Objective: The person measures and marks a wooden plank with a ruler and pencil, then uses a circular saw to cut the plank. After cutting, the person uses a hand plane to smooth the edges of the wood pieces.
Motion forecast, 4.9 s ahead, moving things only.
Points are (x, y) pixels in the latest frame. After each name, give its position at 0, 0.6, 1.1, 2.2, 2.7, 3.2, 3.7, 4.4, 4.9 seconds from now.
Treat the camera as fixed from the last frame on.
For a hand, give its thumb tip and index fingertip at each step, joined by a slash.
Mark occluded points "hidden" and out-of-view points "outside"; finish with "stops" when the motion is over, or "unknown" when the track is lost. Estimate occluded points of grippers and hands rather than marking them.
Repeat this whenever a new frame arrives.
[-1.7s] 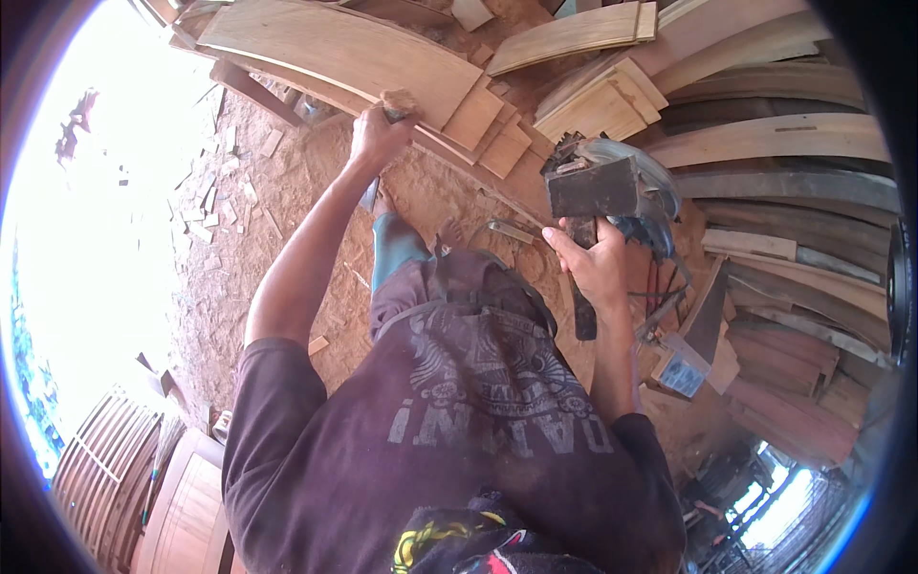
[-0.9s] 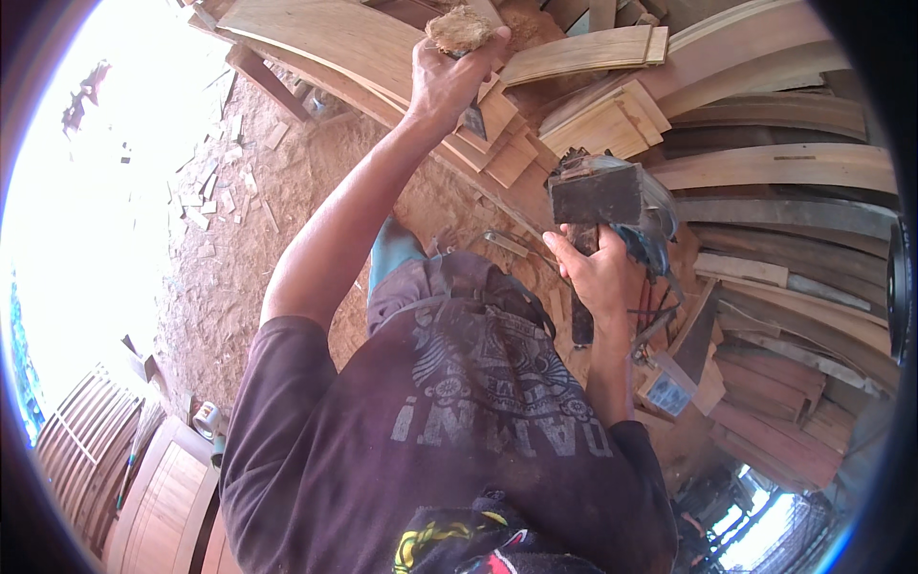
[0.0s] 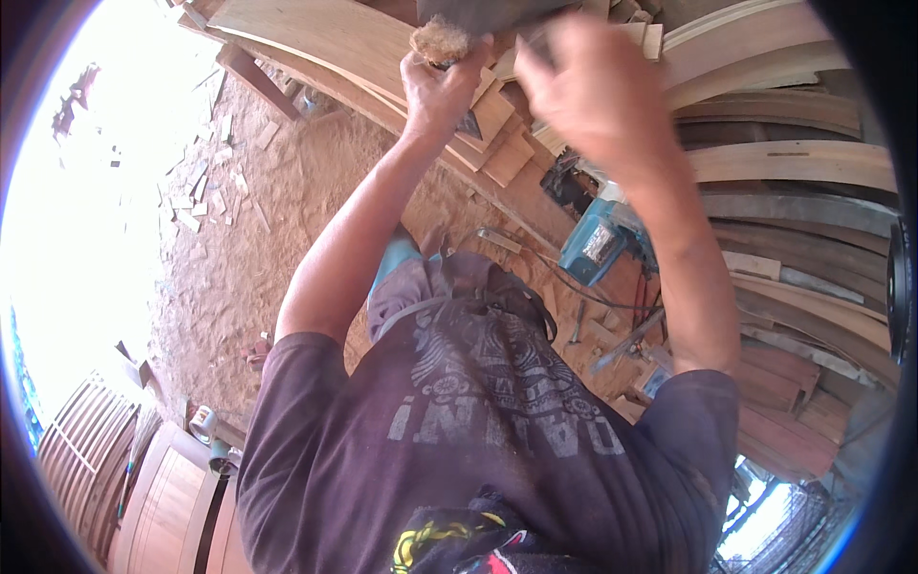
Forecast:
chisel with frayed wooden handle: (449, 69) (425, 93) (406, 117) (442, 117) (410, 119) (417, 116) (446, 119) (443, 222) (342, 54)
hatchet with dark handle: (509, 17) (490, 42) (560, 76) (510, 41) (533, 51) (450, 72) (506, 57) (590, 251) (525, 239)
stack of curved tenoned planks: (344, 43) (344, 43) (344, 43) (344, 43) (344, 43) (344, 43) (344, 43) (344, 43) (404, 55)
left hand: (485, 43)/(474, 54) (470, 93)/(462, 91) (442, 87)/(437, 104) (486, 103)/(478, 106) (429, 87)/(428, 101) (459, 94)/(453, 81) (492, 102)/(481, 84) (467, 238)/(479, 215) (328, 87)/(378, 23)
right hand: (524, 54)/(556, 63) (506, 97)/(519, 74) (544, 128)/(560, 107) (532, 90)/(542, 70) (540, 101)/(555, 83) (500, 90)/(496, 69) (525, 99)/(537, 96) (552, 264)/(558, 262) (493, 232)/(506, 241)

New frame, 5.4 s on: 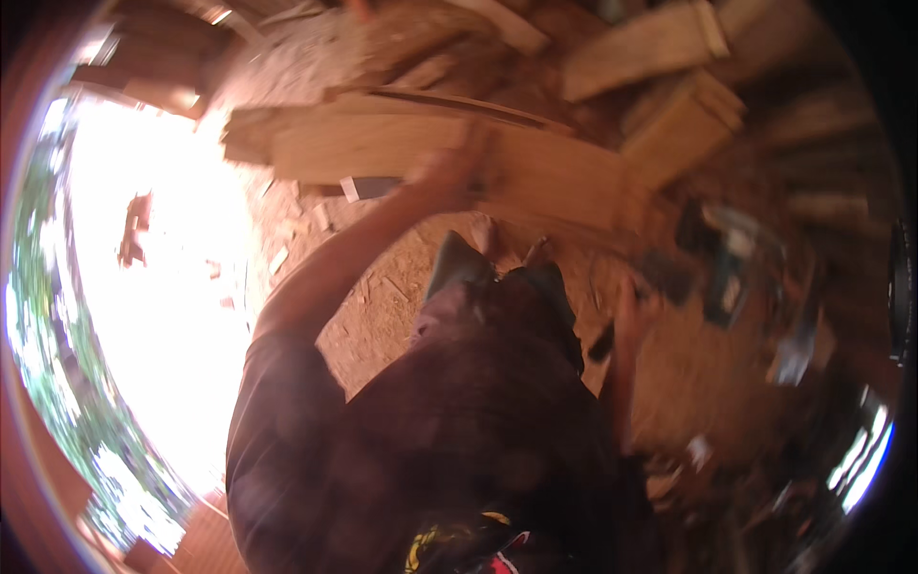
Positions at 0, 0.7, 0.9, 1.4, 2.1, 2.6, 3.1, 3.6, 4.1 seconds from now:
chisel with frayed wooden handle: (470, 179) (481, 229) (374, 191) (368, 158) (354, 165) (353, 140) (419, 148) (333, 143) (323, 212)
hatchet with dark handle: (653, 281) (647, 255) (619, 239) (579, 200) (582, 206) (581, 199) (597, 201) (580, 194) (579, 198)
stack of curved tenoned planks: (445, 155) (447, 161) (454, 165) (460, 149) (425, 144) (452, 141) (425, 135) stops
left hand: (472, 195)/(489, 127) (510, 236)/(513, 185) (386, 190)/(364, 160) (377, 166)/(365, 167) (367, 165)/(363, 134) (356, 149)/(347, 134) (443, 170)/(441, 123) (354, 145)/(346, 126) (353, 215)/(335, 210)
right hand: (626, 274)/(629, 272) (605, 265)/(613, 267) (579, 255)/(592, 257) (543, 212)/(555, 217) (545, 208)/(556, 216) (545, 198)/(555, 206) (551, 201)/(564, 198) (547, 198)/(558, 202) (544, 202)/(554, 210)

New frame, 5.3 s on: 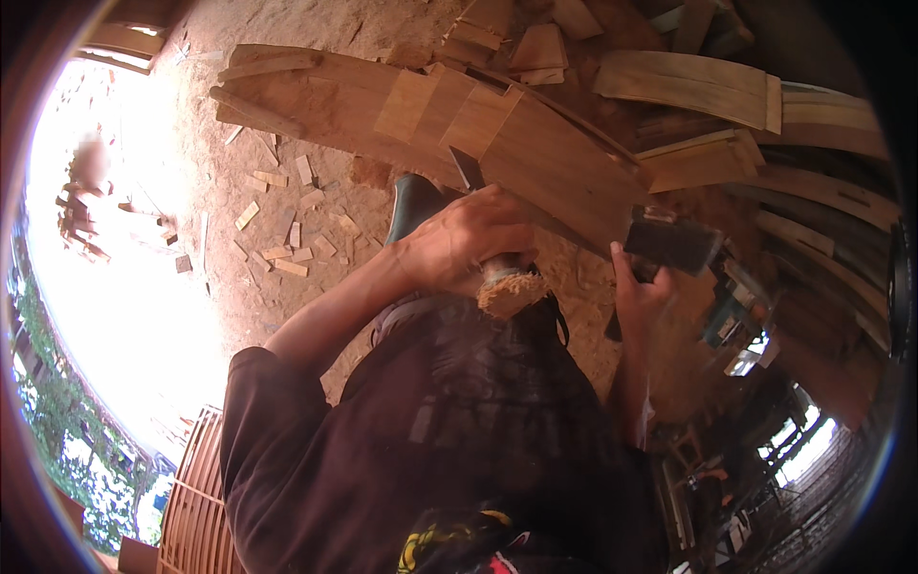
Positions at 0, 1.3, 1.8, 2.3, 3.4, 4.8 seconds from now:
chisel with frayed wooden handle: (495, 247) (394, 231) (397, 213) (404, 205) (426, 178) (502, 14)
hatchet with dark handle: (666, 250) (591, 263) (572, 256) (577, 251) (496, 196) (586, 270)
left hand: (517, 272)/(520, 255) (449, 218)/(418, 226) (452, 207)/(417, 212) (454, 204)/(424, 206) (471, 189)/(449, 165) (568, 44)/(533, 34)
right hand: (619, 247)/(634, 247) (550, 271)/(567, 255) (533, 267)/(552, 247) (537, 262)/(553, 243) (504, 214)/(508, 203) (550, 284)/(566, 280)

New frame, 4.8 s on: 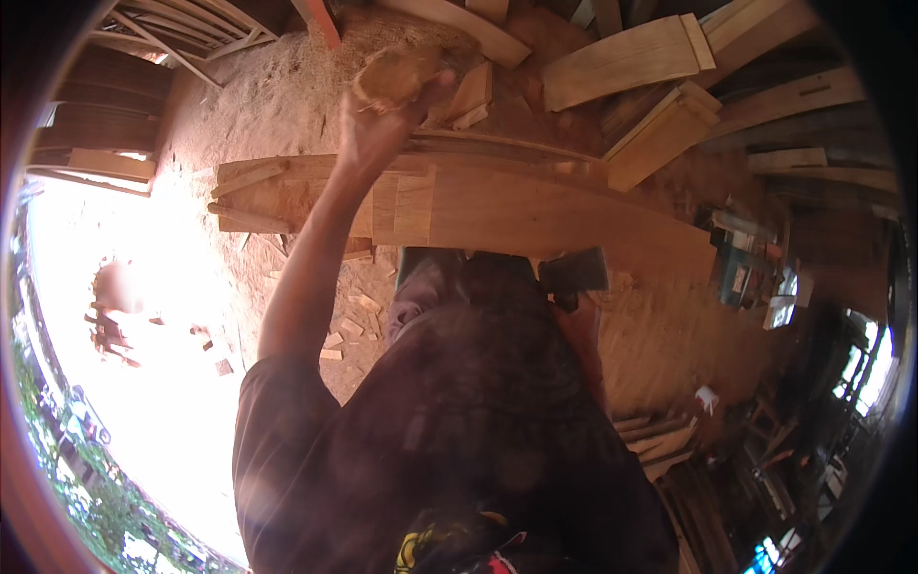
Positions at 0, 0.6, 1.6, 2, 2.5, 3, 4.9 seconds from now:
chisel with frayed wooden handle: (390, 86) (387, 134) (425, 141) (439, 144) stops
hatchet with dark handle: (571, 276) (592, 280) (338, 178) (255, 204) (259, 202) (260, 215) (260, 215)
stack of curved tenoned planks: (538, 208) (538, 208) (538, 208) (538, 208) (538, 208) (551, 217) (521, 262)
left hand: (451, 86)/(429, 88) (436, 131)/(428, 127) (414, 254)/(412, 236) (282, 236)/(269, 244) (297, 215)/(263, 209) (370, 204)/(345, 186) (399, 295)/(388, 278)
right hand: (545, 300)/(561, 292) (567, 303)/(574, 292) (340, 210)/(349, 200) (509, 275)/(511, 282) (587, 266)/(576, 262) (694, 253)/(708, 260) (560, 246)/(550, 236)

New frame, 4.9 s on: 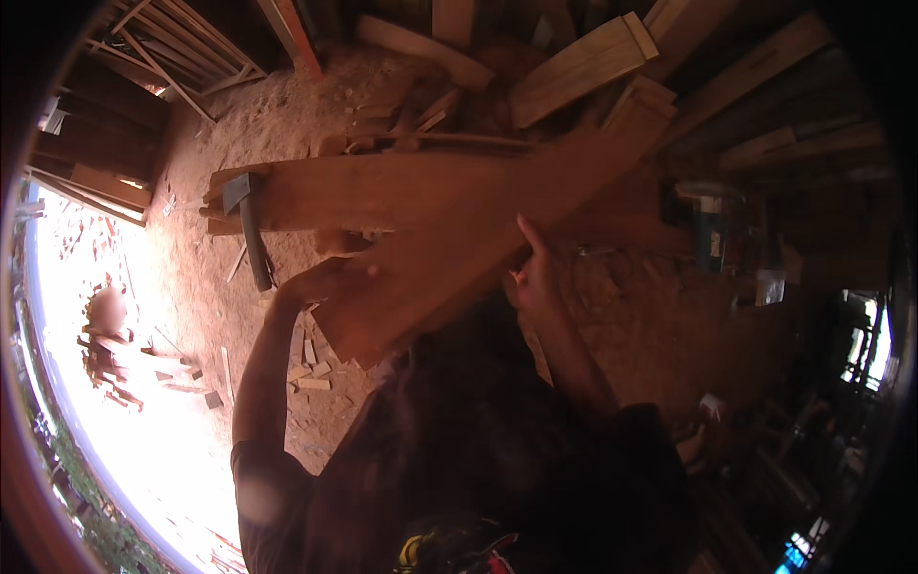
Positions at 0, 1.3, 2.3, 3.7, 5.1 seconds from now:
stack of curved tenoned planks: (480, 230) (489, 120) (490, 111) stops
left hand: (368, 274)/(361, 267) (464, 148)/(465, 135) (489, 150)/(472, 135) (461, 223)/(452, 171) (470, 250)/(440, 195)
right hand: (522, 221)/(516, 221) (509, 113)/(502, 130) (495, 119)/(490, 136) (566, 197)/(568, 214) (620, 59)/(625, 75)

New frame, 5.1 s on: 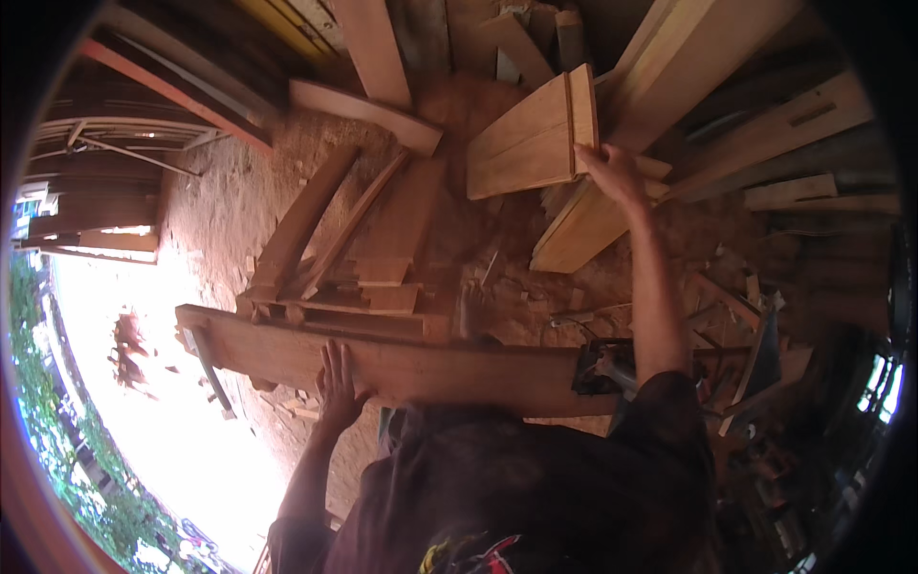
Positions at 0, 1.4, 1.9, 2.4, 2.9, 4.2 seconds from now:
pair of pale curved planks: (534, 138) (515, 355) (404, 288) (365, 326) (380, 356) (412, 348)
left hand: (373, 392)/(340, 346) (424, 305)/(492, 309) (333, 358)/(377, 325) (338, 367)/(381, 339) (318, 434)/(306, 414) (355, 412)/(351, 374)
right hand: (576, 141)/(592, 155) (498, 534)/(521, 523) (466, 534)/(503, 485) (410, 483)/(420, 460) (418, 412)/(421, 393) (552, 484)/(570, 480)

